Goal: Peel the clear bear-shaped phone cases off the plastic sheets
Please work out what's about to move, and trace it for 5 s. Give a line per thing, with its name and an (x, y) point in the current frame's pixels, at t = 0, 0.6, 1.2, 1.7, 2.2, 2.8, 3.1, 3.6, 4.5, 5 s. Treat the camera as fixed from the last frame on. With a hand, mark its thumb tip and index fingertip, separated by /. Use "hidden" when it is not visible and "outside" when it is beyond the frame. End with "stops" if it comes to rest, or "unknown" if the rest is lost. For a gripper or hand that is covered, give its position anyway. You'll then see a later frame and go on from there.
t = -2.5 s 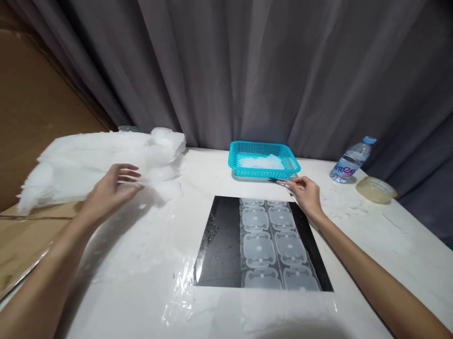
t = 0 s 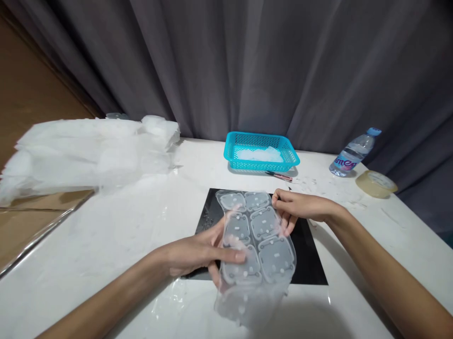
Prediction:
translucent plastic sheet of molded cases: (255, 252) (252, 254) (253, 262) (249, 257) (248, 252) stops
white pen-shaped craft knife: (302, 208) (302, 208) (302, 208) (302, 208) (302, 208) (301, 202) (302, 209) (300, 198) (324, 213) (299, 220)
left hand: (249, 256)/(243, 208) (236, 257)/(233, 203) (252, 277)/(242, 215) (236, 268)/(223, 213) (241, 249)/(235, 223) (255, 283)/(266, 236) (260, 293)/(267, 239) (269, 226)/(264, 202) (267, 228)/(265, 203) (266, 228)/(263, 203)
right hand: (268, 208)/(274, 208) (280, 218)/(284, 218) (282, 222)/(285, 224) (240, 337)/(256, 324) (275, 298)/(287, 284) (298, 203)/(295, 188) (301, 208)/(297, 196) (305, 208)/(313, 212) (304, 199)/(299, 209) (272, 221)/(271, 221)

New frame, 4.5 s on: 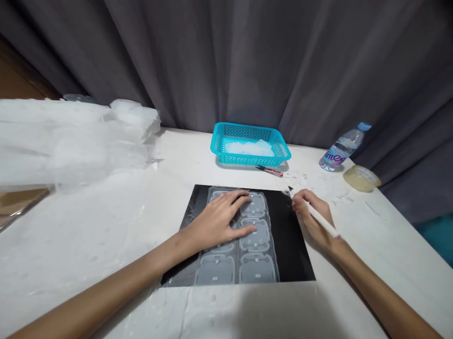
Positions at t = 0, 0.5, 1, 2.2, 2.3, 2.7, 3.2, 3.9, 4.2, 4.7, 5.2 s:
white pen-shaped craft knife: (316, 214) (290, 222) (286, 224) (329, 159) (325, 173) (289, 186) (286, 193) (286, 194) stops
clear bear-shaped phone case: (256, 204) (256, 204) (256, 204) (304, 186) (271, 175) (248, 213) (250, 214) (249, 209) (248, 209) (249, 203) (242, 140)
left hand: (257, 228)/(254, 201) (255, 228)/(253, 201) (255, 228)/(253, 201) (255, 230)/(242, 177) (254, 223)/(237, 168) (253, 213)/(254, 210) (253, 214)/(251, 215) (250, 195)/(254, 209) (238, 181)/(257, 206) (229, 175)/(256, 200) (240, 143)/(243, 145)
right hand: (296, 198)/(290, 208) (262, 221)/(261, 221) (260, 223)/(259, 223) (304, 145)/(301, 151) (288, 165)/(283, 172) (266, 192)/(254, 188) (260, 187)/(259, 191) stops

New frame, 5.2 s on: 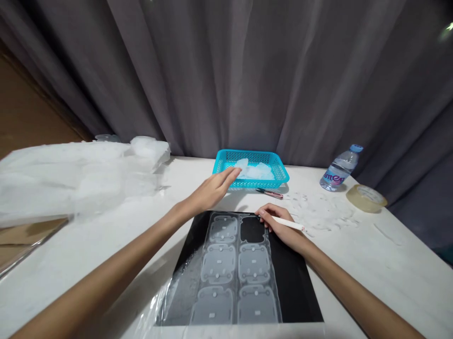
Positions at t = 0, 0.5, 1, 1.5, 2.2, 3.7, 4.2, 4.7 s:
white pen-shaped craft knife: (283, 221) (273, 233) (250, 257) (256, 269) (253, 268) (266, 235) (259, 252) (260, 247)
clear bear-shaped phone case: (224, 229) (224, 229) (224, 229) (224, 229) (224, 229) (216, 235) (218, 251) (217, 250)
left hand: (239, 171)/(243, 171) (221, 250)/(228, 220) (223, 261)/(226, 223) (224, 263)/(228, 221) (225, 247)/(209, 235) (227, 229)/(226, 231) (230, 237)/(225, 235) (230, 236)/(226, 238)
right hand: (258, 210)/(256, 216) (250, 226)/(249, 221) (228, 256)/(225, 254) (231, 254)/(231, 263) (231, 247)/(222, 237) (241, 217)/(236, 219) (234, 239)/(232, 243) (238, 235)/(229, 232)

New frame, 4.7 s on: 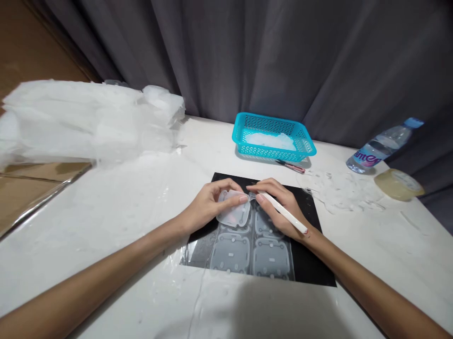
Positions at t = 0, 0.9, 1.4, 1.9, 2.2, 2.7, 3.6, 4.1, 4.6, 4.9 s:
white pen-shaped craft knife: (281, 211) (282, 214) (296, 209) (288, 215) (288, 227) (290, 226) (294, 241) (290, 238) (288, 238) (287, 236)
clear bear-shaped phone case: (234, 209) (233, 216) (207, 194) (224, 213) (232, 220) (240, 220) (241, 229) stops
left hand: (249, 197)/(243, 199) (250, 203)/(247, 208) (231, 187)/(224, 193) (239, 199)/(235, 205) (246, 203)/(241, 212) (244, 188)/(246, 207) (254, 213)/(251, 224) (255, 213)/(254, 225) (249, 191)/(255, 225) (241, 182)/(257, 220)
right hand: (258, 197)/(249, 193) (250, 207)/(254, 214) (266, 195)/(269, 202) (273, 194)/(265, 188) (264, 205)/(255, 206) (262, 204)/(255, 209) (265, 212)/(257, 213) (260, 215)/(257, 217) (259, 215)/(257, 218) (261, 211)/(258, 216)

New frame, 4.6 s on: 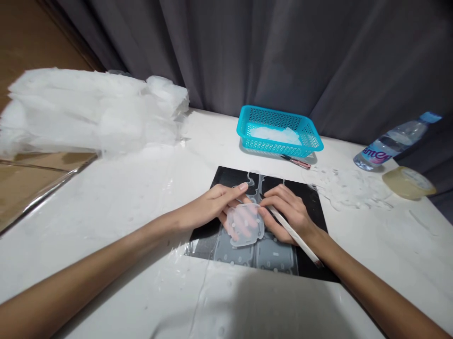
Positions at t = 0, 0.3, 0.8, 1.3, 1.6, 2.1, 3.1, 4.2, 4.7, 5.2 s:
translucent plastic sheet of molded cases: (256, 250) (256, 250) (256, 250) (256, 250) (256, 250) (256, 250) (256, 250) (256, 250) (256, 250) (253, 238)
white pen-shaped craft knife: (292, 233) (291, 230) (294, 224) (297, 216) (296, 218) (293, 218) (294, 211) (298, 210) (297, 210) (310, 143)
clear bear-shaped phone case: (245, 224) (247, 224) (251, 215) (250, 206) (250, 206) (249, 206) (248, 204) (248, 204) (248, 206) (293, 127)
left hand: (253, 184)/(259, 218) (245, 175)/(261, 213) (258, 201)/(259, 213) (256, 212)/(253, 207) (255, 209)/(253, 208) (253, 209)/(249, 208) (250, 197)/(246, 212) (253, 199)/(250, 210) (252, 199)/(250, 210) (258, 259)/(265, 209)
right hand: (263, 209)/(260, 211) (265, 205)/(262, 210) (268, 198)/(267, 206) (269, 194)/(271, 203) (269, 195)/(270, 203) (269, 194)/(270, 203) (264, 192)/(264, 199) (267, 196)/(265, 201) (263, 194)/(265, 201) (290, 122)/(290, 132)

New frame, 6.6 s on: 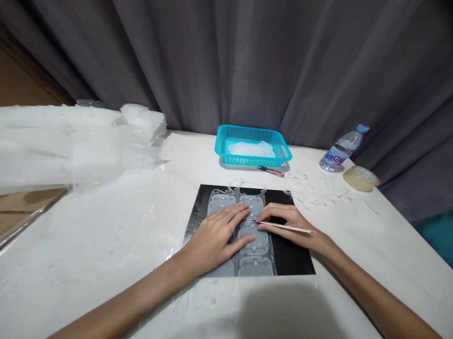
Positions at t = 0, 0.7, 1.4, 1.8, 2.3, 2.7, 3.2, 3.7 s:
white pen-shaped craft knife: (283, 227) (288, 237) (304, 178) (296, 196) (273, 218) (269, 220) (268, 230) (278, 202)
clear bear-shaped phone case: (253, 208) (253, 208) (272, 160) (250, 199) (231, 211) (228, 215) (227, 222) (232, 221)
left hand: (254, 238)/(252, 210) (255, 240)/(251, 211) (255, 239)/(241, 193) (250, 226)/(231, 180) (238, 204)/(237, 207) (241, 210)/(236, 212) (236, 206)/(232, 213) (238, 207)/(236, 213)
right hand: (260, 227)/(259, 226) (263, 228)/(260, 231) (288, 165)/(279, 166) (259, 197)/(257, 202) (247, 216)/(245, 209) (243, 211)/(243, 212) (243, 215)/(245, 220) (268, 187)/(263, 185)

